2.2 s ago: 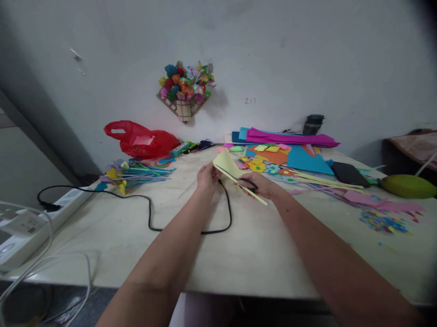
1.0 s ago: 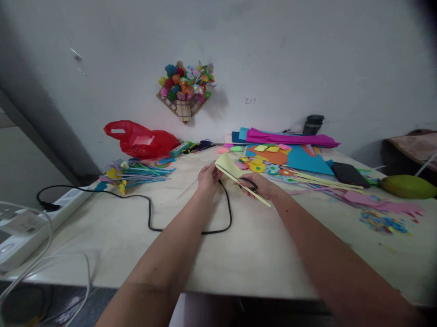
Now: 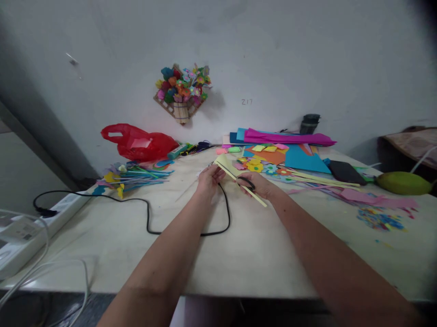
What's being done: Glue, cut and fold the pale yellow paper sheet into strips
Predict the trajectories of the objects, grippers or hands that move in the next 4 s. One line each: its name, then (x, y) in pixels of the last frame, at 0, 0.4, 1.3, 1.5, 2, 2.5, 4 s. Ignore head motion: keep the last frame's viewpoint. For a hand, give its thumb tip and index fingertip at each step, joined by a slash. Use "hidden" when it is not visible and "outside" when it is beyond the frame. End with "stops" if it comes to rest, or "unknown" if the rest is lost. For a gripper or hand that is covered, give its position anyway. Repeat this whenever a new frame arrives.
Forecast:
narrow pale yellow paper strip: (241, 184) (243, 185) (244, 185) (245, 185) (246, 187) (246, 187) (249, 191)

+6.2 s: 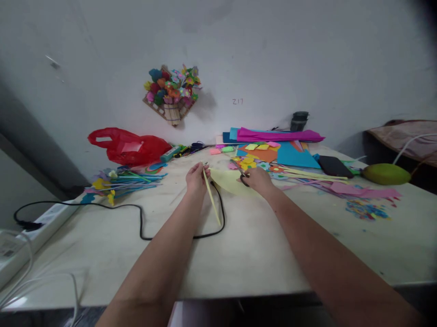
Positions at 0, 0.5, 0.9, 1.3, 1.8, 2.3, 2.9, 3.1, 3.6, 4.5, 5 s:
narrow pale yellow paper strip: (212, 197) (210, 195) (210, 195) (216, 178) (223, 167) (298, 161) (305, 172) (305, 172) hidden hidden hidden
black-handled scissors: (244, 175) (241, 183) (245, 181) (245, 181) (245, 181) (245, 181) (245, 181) (245, 181) (245, 181) (248, 183) (252, 181)
left hand: (203, 164)/(202, 164) (200, 163)/(198, 163) (198, 162)/(196, 163) (213, 162)/(212, 164) (215, 161)/(213, 164) (212, 172)/(211, 170) (208, 178)/(208, 171) (208, 177)/(208, 170) (208, 176)/(209, 171) (207, 178)/(208, 170) (207, 174)/(207, 170)
right hand: (240, 178)/(245, 176) (239, 174)/(241, 178) (210, 196)/(220, 202) (217, 188)/(219, 193) (219, 179)/(222, 184) (272, 165)/(271, 163) (277, 166)/(273, 164) unknown

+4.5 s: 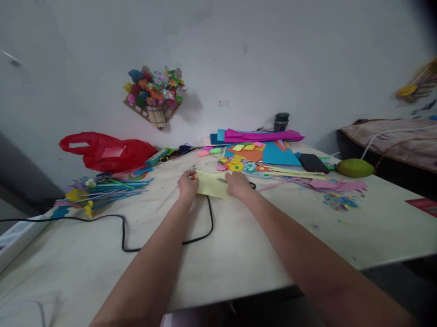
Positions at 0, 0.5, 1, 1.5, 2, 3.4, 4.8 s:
black-handled scissors: (236, 183) (239, 182) (272, 183) (266, 184) stops
corded glue gun with orange trigger: (193, 174) (193, 174) (193, 174) (192, 176) (192, 177) (168, 174) (169, 171)
left hand: (195, 181)/(195, 173) (195, 177)/(195, 173) (192, 181)/(192, 176) (202, 188)/(201, 178) (204, 193)/(202, 179) (165, 183)/(172, 181) (211, 190)/(200, 182)
right hand: (231, 185)/(228, 179) (234, 184)/(232, 179) (255, 174)/(255, 172) (233, 183)/(230, 177) (227, 187)/(225, 182) (224, 187)/(224, 186) (224, 186)/(222, 183)

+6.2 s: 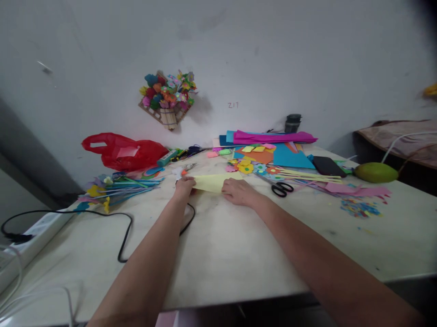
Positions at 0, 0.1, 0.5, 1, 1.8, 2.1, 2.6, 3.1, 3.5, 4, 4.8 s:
pale yellow paper sheet: (214, 183) (215, 183) (218, 181) (221, 181) (220, 181) (219, 182) (220, 181) stops
right hand: (224, 195)/(224, 194) (225, 192)/(225, 194) (224, 192)/(224, 193) (229, 192)/(229, 193) (233, 187)/(233, 188) (227, 190)/(228, 191) (236, 191)/(234, 191) (235, 192)/(238, 191) (238, 193)/(239, 191) (238, 193)/(240, 192) (233, 192)/(239, 190)

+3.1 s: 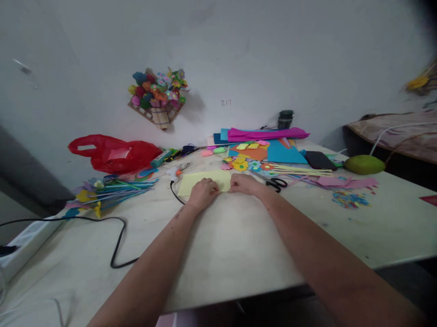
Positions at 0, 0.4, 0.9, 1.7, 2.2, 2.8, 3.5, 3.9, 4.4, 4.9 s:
right hand: (230, 190)/(233, 189) (233, 191)/(234, 189) (233, 191)/(235, 189) (229, 190)/(234, 188) (228, 191)/(235, 189) (226, 190)/(235, 187) (228, 188)/(235, 179) (228, 189)/(235, 176) (226, 190)/(230, 176) (222, 190)/(231, 173)

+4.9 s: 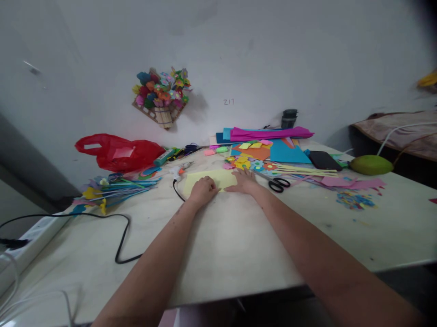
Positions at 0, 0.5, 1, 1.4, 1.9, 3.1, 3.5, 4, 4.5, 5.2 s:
left hand: (217, 189)/(215, 190) (216, 190)/(214, 188) (217, 189)/(214, 188) (217, 190)/(214, 189) (218, 189)/(214, 189) (218, 189)/(215, 189) (211, 192)/(209, 191) stops

